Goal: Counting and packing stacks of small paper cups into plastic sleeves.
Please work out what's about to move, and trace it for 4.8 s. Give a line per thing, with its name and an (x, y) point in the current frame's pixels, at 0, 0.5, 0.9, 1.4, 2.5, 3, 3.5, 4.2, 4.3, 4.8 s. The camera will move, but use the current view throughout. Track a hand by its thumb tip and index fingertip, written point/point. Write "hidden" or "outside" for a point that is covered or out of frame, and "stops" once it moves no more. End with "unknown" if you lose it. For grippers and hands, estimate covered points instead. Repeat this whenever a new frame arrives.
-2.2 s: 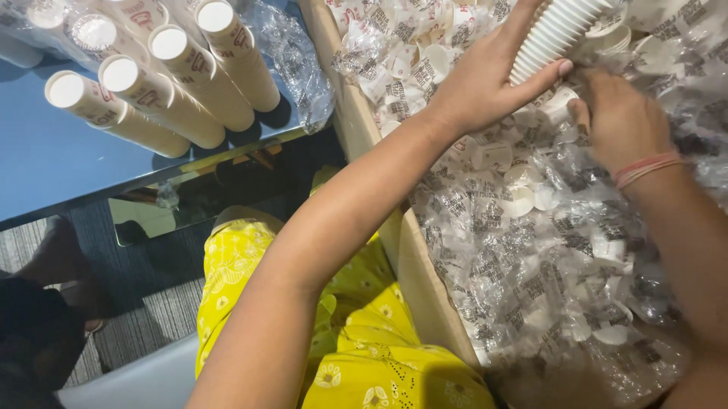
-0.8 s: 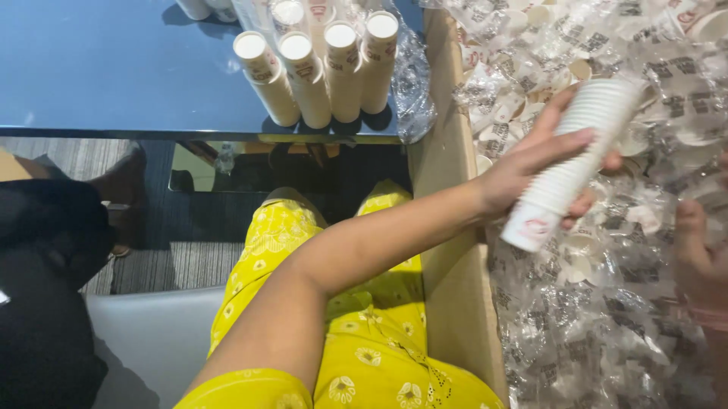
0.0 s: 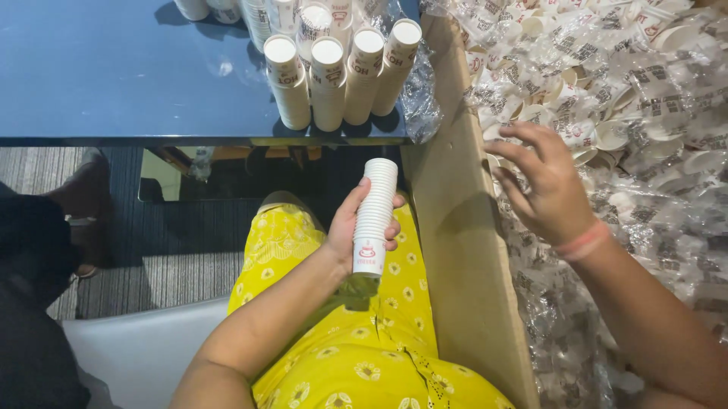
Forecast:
stack of white paper cups: (374, 218) (362, 230) (506, 225) (715, 170) (686, 176) (674, 165) (459, 162) (227, 127) (199, 123) (76, 104)
clear printed plastic sleeve: (420, 89) (449, 96) (619, 198) outside outside outside (423, 139) (61, 60) (63, 45) (243, 22)
left hand: (361, 181)/(393, 200) (361, 194)/(377, 172) (491, 197)/(511, 149) (727, 153)/(724, 100) (691, 145)/(641, 127) (678, 187)/(609, 136) (427, 183)/(396, 145) (236, 140)/(208, 120) (235, 142)/(213, 123) (191, 157)/(120, 123)
right hand: (494, 175)/(485, 153) (487, 119)/(475, 112) (708, 210)/(720, 203) outside outside (719, 226)/(705, 223) unknown

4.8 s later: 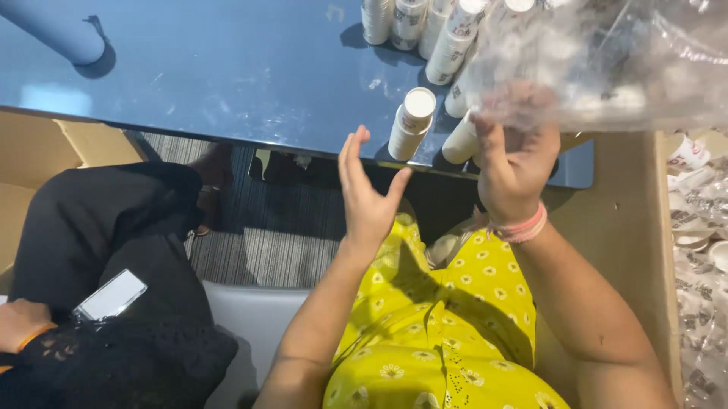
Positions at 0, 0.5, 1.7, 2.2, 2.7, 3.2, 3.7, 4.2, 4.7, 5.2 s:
clear printed plastic sleeve: (597, 74) (456, 74) (391, 77) (382, 69) (510, 249) (452, 198) (455, 98) (465, 135) (464, 112) (419, 135)
left hand: (417, 173)/(365, 130) (448, 217)/(429, 168) (390, 166)/(395, 148) (400, 185)/(408, 175) (406, 172)/(419, 137) (412, 105)/(413, 102) (414, 98)/(420, 107) (407, 97)/(410, 119) (396, 121)/(400, 138) (392, 147)/(384, 150)
right hand: (482, 117)/(497, 100) (442, 182)/(446, 173) (436, 176)/(451, 141) (475, 180)/(444, 140) (462, 173)/(471, 160) (460, 126)/(452, 124) (435, 111)/(434, 102) (424, 112)/(430, 108) (441, 137)/(439, 121) (421, 161)/(425, 155)

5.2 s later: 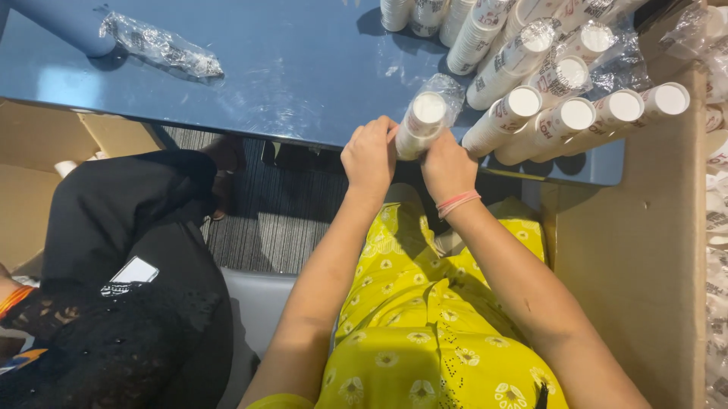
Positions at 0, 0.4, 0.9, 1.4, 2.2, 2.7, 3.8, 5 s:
stack of white paper cups: (421, 125) (420, 117) (368, 124) (399, 130) (408, 175) (380, 198) (368, 59) (347, 60)
clear printed plastic sleeve: (428, 114) (425, 108) (371, 113) (393, 122) (404, 163) (383, 184) (368, 57) (346, 56)
left hand: (399, 125)/(390, 128) (399, 134)/(375, 99) (363, 125)/(394, 118) (389, 143)/(421, 139) (371, 173)/(362, 140) (408, 196)/(370, 155) (373, 142)/(356, 127) (370, 98)/(322, 75)
right hand: (429, 142)/(433, 136) (431, 142)/(430, 129) (409, 157)/(409, 128) (423, 152)/(435, 137) (431, 130)/(438, 138) (392, 193)/(400, 174) (387, 120)/(405, 76) outside

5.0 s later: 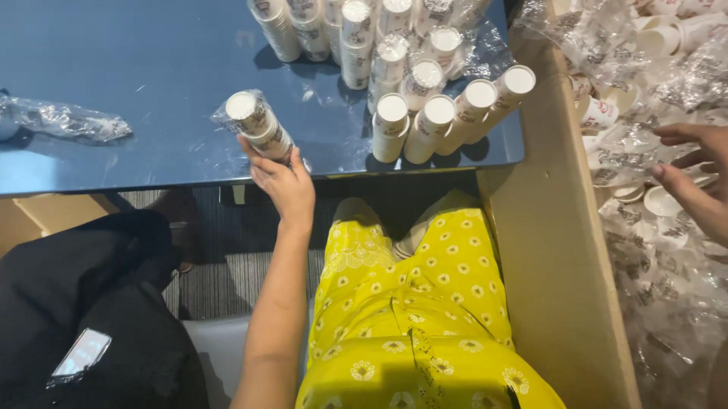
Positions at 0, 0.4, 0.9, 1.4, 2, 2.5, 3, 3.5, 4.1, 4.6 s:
stack of white paper cups: (259, 127) (286, 95) (293, 114) stops
clear printed plastic sleeve: (257, 125) (284, 92) (291, 113) stops
clear printed plastic sleeve: hidden hidden (530, 40) (424, 186) (374, 268) (434, 288) (423, 229) (445, 238) (438, 218) (419, 206)
left hand: (298, 151)/(243, 143) (319, 133)/(257, 108) (291, 179)/(245, 150) (366, 204)/(325, 121) (343, 192)/(342, 190) (382, 201)/(391, 214) (366, 185)/(378, 207) (365, 178)/(377, 183) (385, 122)/(396, 123) (373, 120)/(383, 128)
right hand: (636, 176)/(643, 141) (556, 125)/(530, 105) (554, 93)/(545, 87) (503, 276)/(480, 263) (462, 312)/(431, 306) (417, 222)/(411, 217) (422, 204)/(407, 203) (423, 211)/(416, 186) (422, 192)/(418, 169) (415, 193)/(417, 165)

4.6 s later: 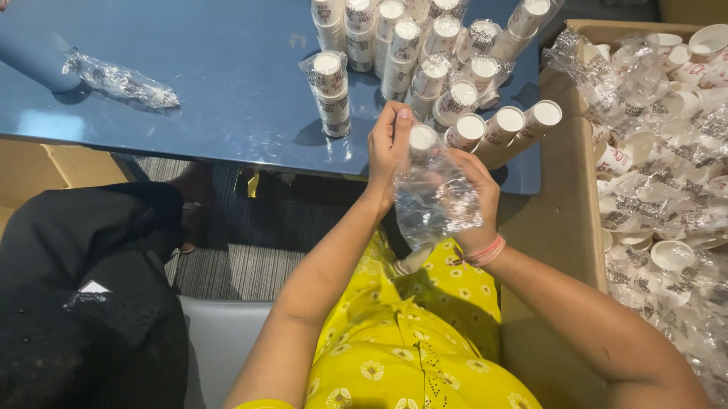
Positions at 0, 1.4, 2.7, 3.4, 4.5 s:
stack of white paper cups: (419, 153) (418, 158) (387, 141) (391, 173) (426, 209)
clear printed plastic sleeve: (436, 193) (438, 142) (383, 136) (389, 171) (427, 208)
left hand: (405, 111)/(412, 120) (402, 136)/(400, 155) (409, 164)/(403, 153) (416, 202)/(432, 194) (380, 203)/(394, 225)
right hand: (433, 179)/(439, 153) (431, 178)/(439, 165) (424, 192)/(428, 173) (418, 195)/(432, 177) (441, 193)/(447, 189)

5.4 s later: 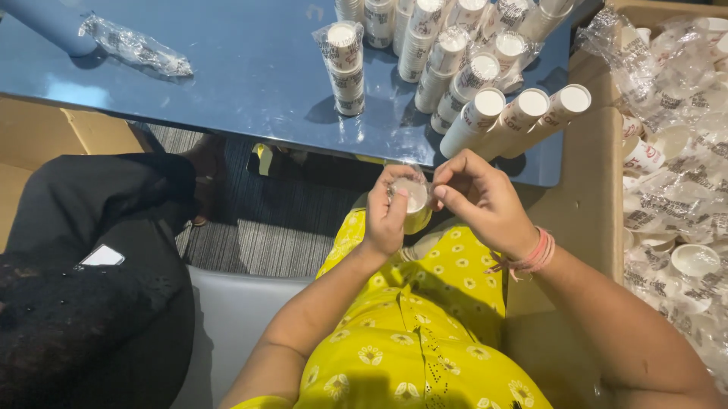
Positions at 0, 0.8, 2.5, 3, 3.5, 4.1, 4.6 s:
stack of white paper cups: (409, 201) (414, 140) (324, 85) stops
clear printed plastic sleeve: (409, 195) (412, 138) (324, 84) stops
clear printed plastic sleeve: hidden hidden outside (485, 221) (446, 253) (522, 187) (547, 191)
left hand: (404, 190)/(412, 177) (395, 181)/(387, 129) (418, 181)/(417, 151) (424, 177)/(428, 169) (433, 185)/(434, 181) (425, 174)/(430, 169) (460, 135)/(464, 128)
right hand: (437, 196)/(442, 188) (455, 158)/(436, 161) outside (571, 246)/(547, 213) (449, 199)/(444, 153) (470, 176)/(468, 164) (508, 148)/(537, 121)

